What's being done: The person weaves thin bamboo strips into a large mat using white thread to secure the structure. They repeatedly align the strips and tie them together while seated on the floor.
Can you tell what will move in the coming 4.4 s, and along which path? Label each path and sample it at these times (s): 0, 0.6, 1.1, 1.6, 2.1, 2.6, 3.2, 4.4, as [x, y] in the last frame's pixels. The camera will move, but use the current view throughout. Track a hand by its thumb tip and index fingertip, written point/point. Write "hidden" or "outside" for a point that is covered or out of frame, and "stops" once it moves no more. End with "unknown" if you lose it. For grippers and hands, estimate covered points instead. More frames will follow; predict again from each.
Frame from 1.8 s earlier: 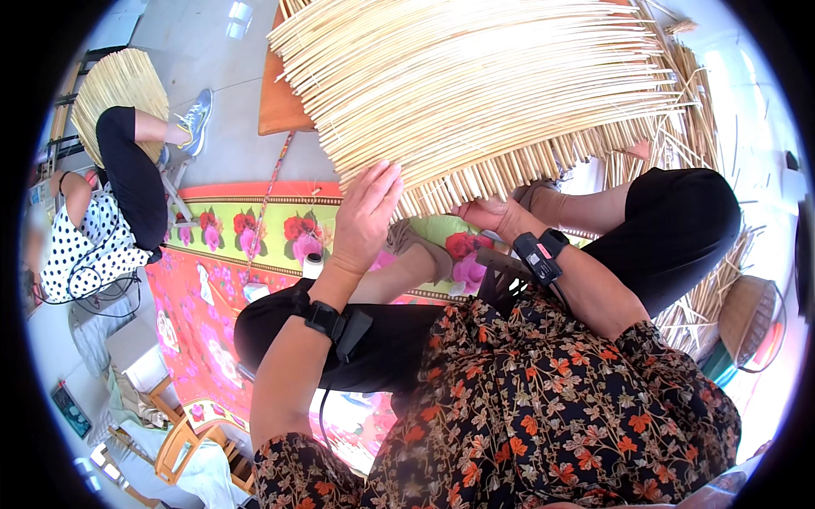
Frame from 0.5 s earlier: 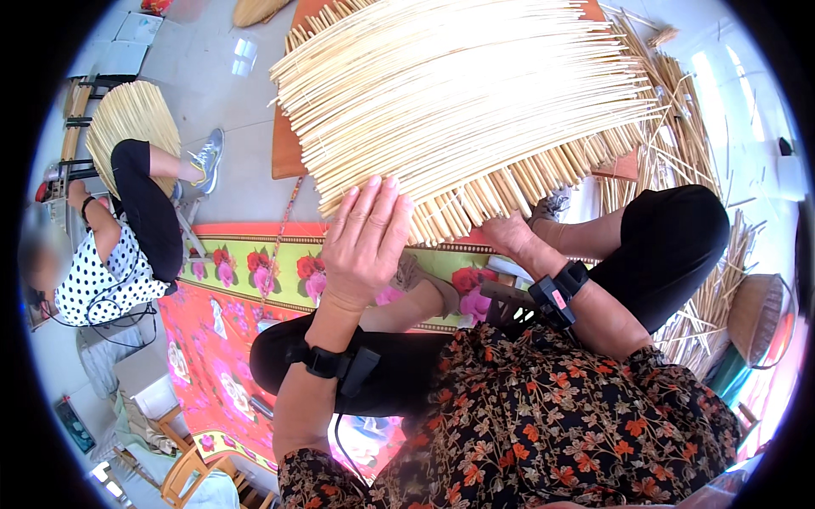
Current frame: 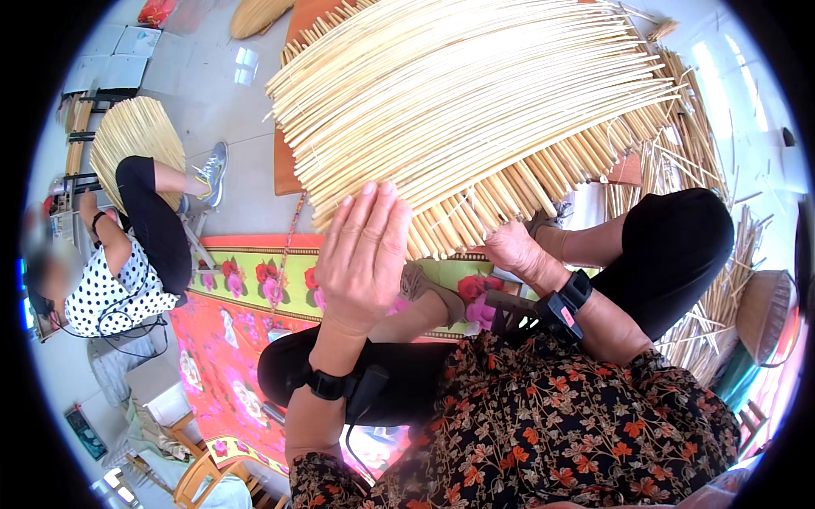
left hand: [400, 221]/[398, 199] [401, 224]/[399, 206] [407, 226]/[403, 213] [417, 226]/[414, 216] [433, 233]/[449, 208] [422, 222]/[424, 199] [439, 237]/[453, 209] [421, 226]/[420, 198]
right hand: [471, 243]/[468, 239] [466, 243]/[460, 233] [475, 249]/[474, 232] [490, 256]/[483, 247] [479, 259]/[475, 212] [493, 254]/[478, 223] [504, 293]/[479, 217] [507, 282]/[489, 254]

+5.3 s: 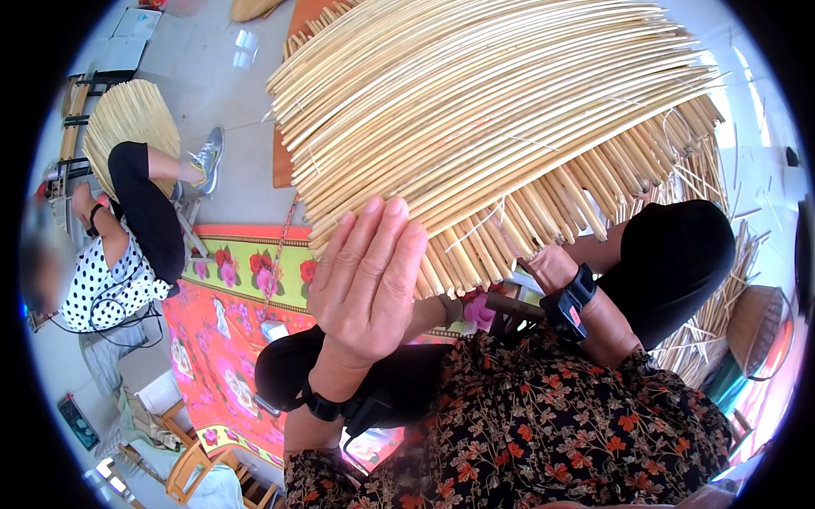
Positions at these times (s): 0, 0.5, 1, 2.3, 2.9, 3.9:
large bamboo strip mat: [479, 125] [479, 117] [479, 106] [466, 127] [475, 108] [467, 125]
left hand: [412, 244]/[413, 222] [411, 247]/[414, 222] [410, 242]/[415, 214] [418, 262]/[393, 241] [406, 254]/[395, 214] [377, 234]/[384, 228]
right hand: [496, 273]/[484, 255] [503, 273]/[491, 258] [506, 265]/[498, 256] [511, 285]/[491, 271] [464, 240]/[453, 253] [491, 232]/[473, 241]

